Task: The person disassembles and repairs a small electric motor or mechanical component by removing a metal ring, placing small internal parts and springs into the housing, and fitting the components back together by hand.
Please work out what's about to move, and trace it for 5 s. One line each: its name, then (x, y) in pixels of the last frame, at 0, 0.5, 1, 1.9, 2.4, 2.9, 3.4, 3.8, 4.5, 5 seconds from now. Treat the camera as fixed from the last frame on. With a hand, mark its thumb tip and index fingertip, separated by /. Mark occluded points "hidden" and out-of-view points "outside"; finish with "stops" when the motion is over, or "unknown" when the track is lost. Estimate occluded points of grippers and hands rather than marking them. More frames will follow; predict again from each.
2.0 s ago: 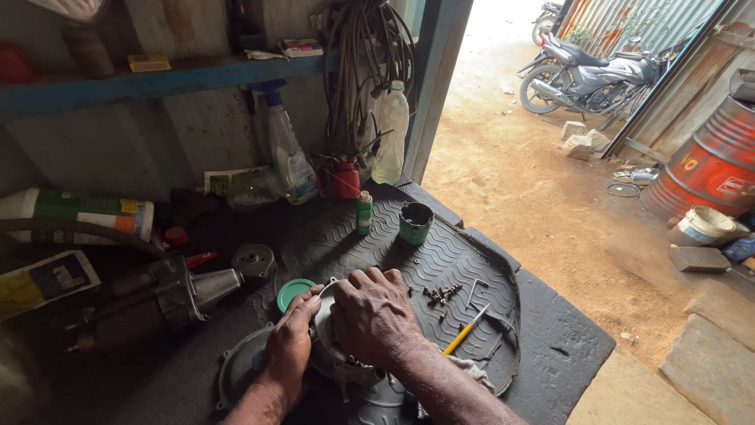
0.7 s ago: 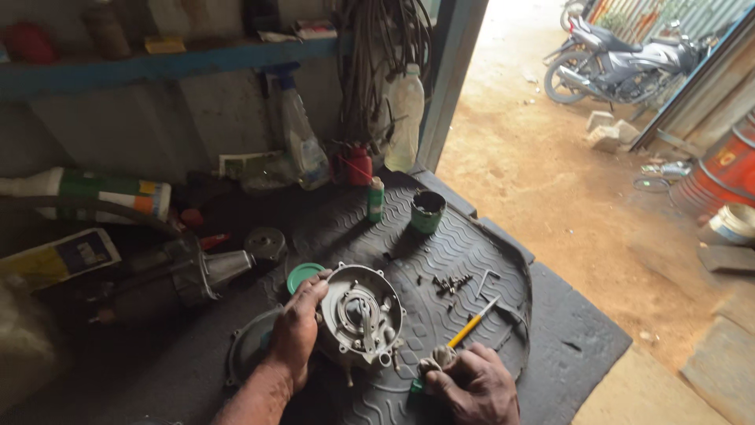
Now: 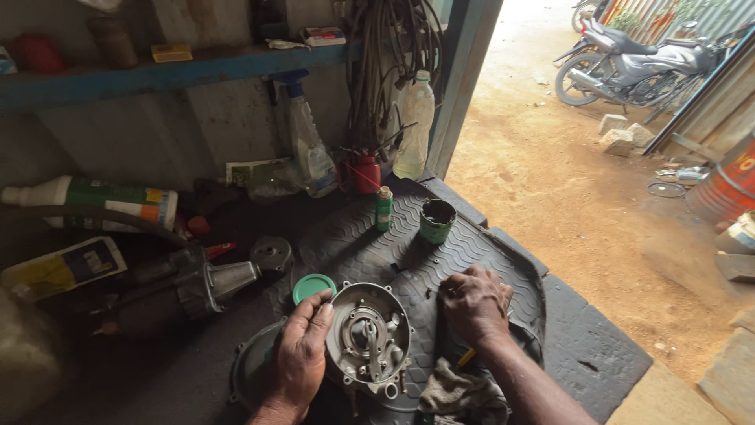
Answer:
grey cloth rag: (461, 392) (461, 392) (441, 403) (417, 370) (428, 364) (425, 377) (471, 343) (508, 334) stops
small metal screw: hidden hidden hidden hidden hidden hidden hidden (405, 358) (403, 346) (402, 340)
left hand: (323, 305)/(334, 293) (352, 321)/(342, 295) (410, 406)/(407, 388) (420, 362)/(429, 372) (416, 376)/(417, 381) (419, 381)/(418, 363) (393, 341)/(386, 343) (401, 364)/(396, 354) (388, 376)/(330, 277) (391, 393)/(318, 299)
right hand: (443, 290)/(442, 285) (463, 336)/(457, 320) (435, 394)/(438, 369) (427, 385)/(427, 355) (456, 357)/(445, 344) (433, 361)/(427, 354) (456, 357)/(456, 330) (412, 377)/(411, 359) (470, 359)/(463, 347) (410, 347)/(411, 337)

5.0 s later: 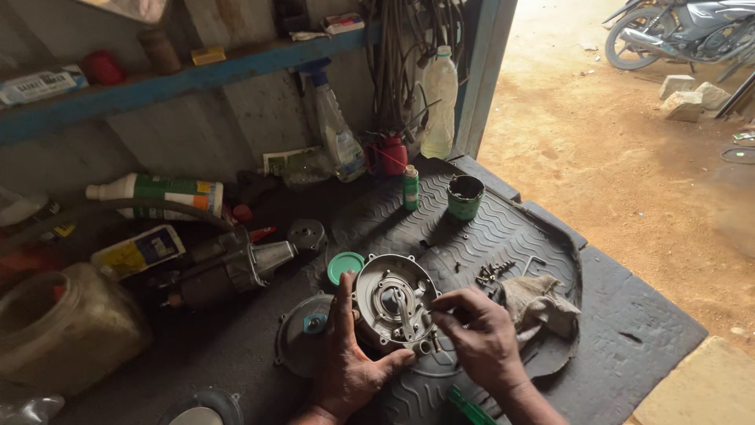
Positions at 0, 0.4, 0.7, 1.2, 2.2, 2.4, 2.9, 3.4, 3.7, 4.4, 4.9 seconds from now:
small metal screw: (427, 311) (410, 306) (409, 307) (409, 307) hidden hidden hidden hidden hidden hidden hidden
right hand: (435, 317)/(436, 308) (416, 311)/(417, 300) (414, 310)/(417, 301) (413, 312)/(418, 301) (412, 310)/(420, 304) (413, 311)/(424, 307) (418, 316)/(413, 305) (417, 316)/(418, 307) (419, 313)/(411, 303) stops

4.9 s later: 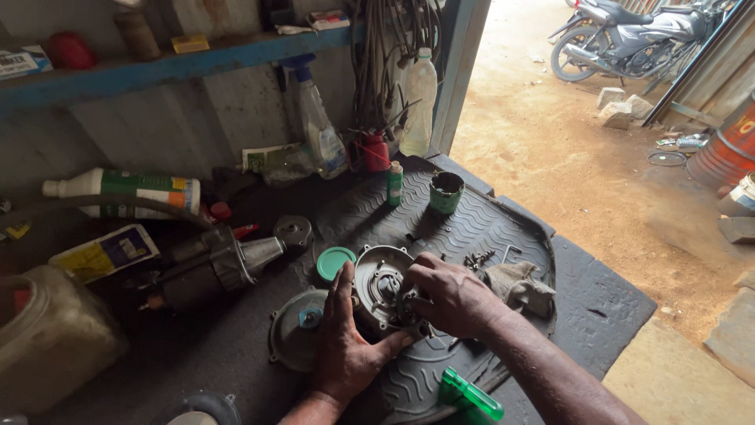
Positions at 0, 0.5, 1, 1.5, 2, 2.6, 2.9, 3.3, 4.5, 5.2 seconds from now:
grey cloth rag: (519, 288) (519, 288) (498, 299) (544, 305) (533, 305) (534, 303) (536, 302) (534, 304) (476, 347) (482, 372)
small metal screw: hidden hidden hidden hidden hidden hidden (470, 203) (482, 319) hidden (459, 348)
left hand: (413, 338)/(345, 264) (410, 339)/(344, 263) (403, 332)/(347, 265) (409, 264)/(403, 243) (472, 233)/(468, 237) (483, 250)/(476, 253) (464, 202)/(464, 204) (474, 309)/(475, 324) (457, 336)/(460, 344) (452, 343)/(457, 358)
right hand: (411, 305)/(410, 292) (406, 302)/(414, 292) (526, 287)/(525, 277) (586, 283)/(570, 281) (556, 272)/(557, 287) (551, 274)/(555, 283) (564, 278)/(554, 274) (560, 282)/(557, 273) (470, 365)/(474, 345) (503, 330)/(482, 299)

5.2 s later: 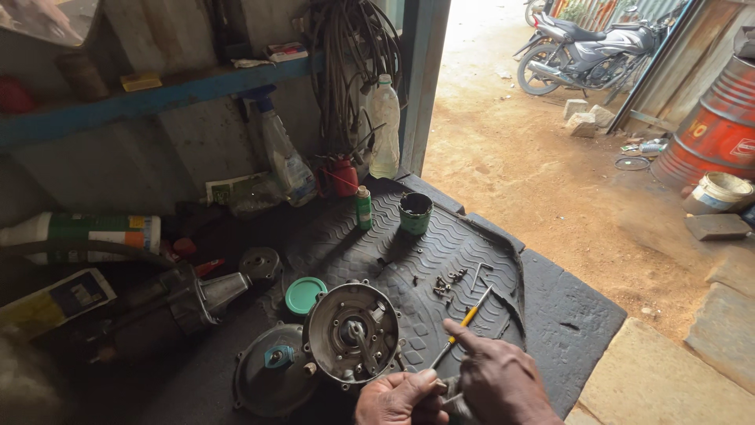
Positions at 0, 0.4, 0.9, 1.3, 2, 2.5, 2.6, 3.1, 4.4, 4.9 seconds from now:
grey cloth rag: (458, 401) (462, 390) (429, 339) (438, 345) (453, 348) (471, 364) (470, 358) (459, 348) (451, 333) (419, 340)
small metal screw: (434, 377) (431, 377) hidden hidden (435, 339) hidden hidden hidden (441, 357) hidden
left hand: (427, 372)/(434, 387) (421, 373)/(425, 386) (433, 335)/(433, 347) (440, 351)/(439, 362) (428, 346)/(430, 337) (438, 348)/(438, 346) (448, 351)/(448, 355) (457, 356)/(455, 369) (441, 372)/(436, 353) (446, 415)/(433, 371)
right hand: (476, 355)/(455, 322) (486, 357)/(482, 342) (449, 363)/(445, 333) (455, 361)/(458, 350) (477, 336)/(470, 320) (505, 348)/(516, 329) (496, 356)/(507, 331) (469, 375)/(480, 361) (459, 373)/(454, 351) outside/(461, 409)

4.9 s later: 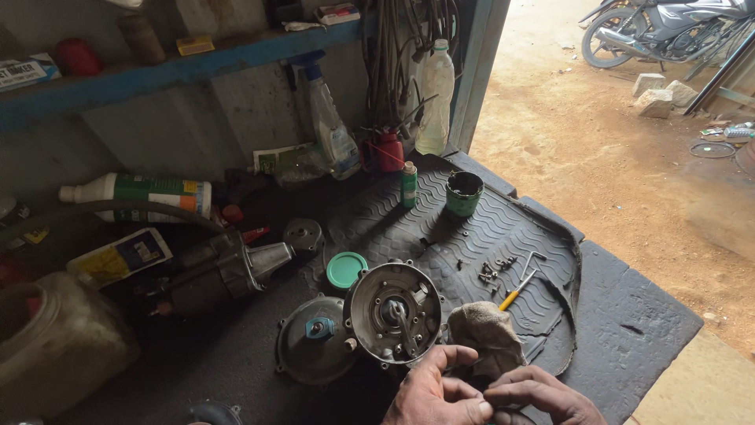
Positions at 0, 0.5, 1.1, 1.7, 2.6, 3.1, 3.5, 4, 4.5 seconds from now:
round metal housing: (395, 313) (395, 313) (386, 308) (389, 306) (399, 302) (396, 297) (392, 299) (389, 310) (388, 311)
left hand: (482, 404)/(470, 357) (391, 381)/(340, 320) (406, 368)/(353, 301) (399, 362)/(346, 306) (395, 362)/(342, 304) (397, 357)/(343, 301) (374, 351)/(336, 304) (347, 338)/(336, 307) (342, 348)/(333, 311)
right hand: (508, 422)/(497, 399) (463, 329)/(466, 314) (417, 292)/(418, 282) (409, 292)/(409, 288) (440, 282)/(437, 273) (407, 284)/(417, 283) (404, 281)/(414, 279) (402, 282)/(417, 281) (407, 285)/(411, 284)

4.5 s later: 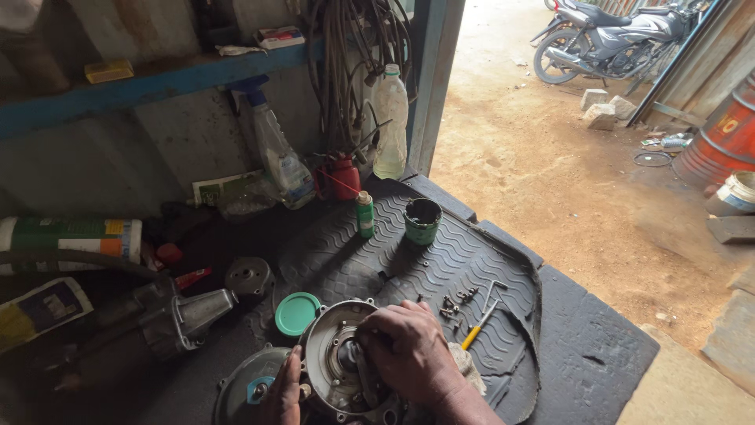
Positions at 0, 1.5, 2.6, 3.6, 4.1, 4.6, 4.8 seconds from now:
grey cloth rag: (466, 369) (466, 369) (466, 369) (528, 353) (535, 377) (516, 383) (517, 392)
small metal screw: hidden (470, 318) hidden (496, 323) (498, 333) (500, 344) (501, 349)
left hand: (300, 403)/(290, 359) (357, 417)/(294, 356) (365, 423)/(296, 359) (480, 309)/(487, 314) (507, 339)/(503, 334) (478, 328)/(478, 339) (480, 331)/(490, 345)
right hand: (362, 337)/(368, 334) (479, 324)/(476, 309) (477, 357)/(479, 350) (506, 328)/(500, 322) (507, 338)/(484, 332) (489, 351)/(484, 349) (503, 354)/(501, 340)

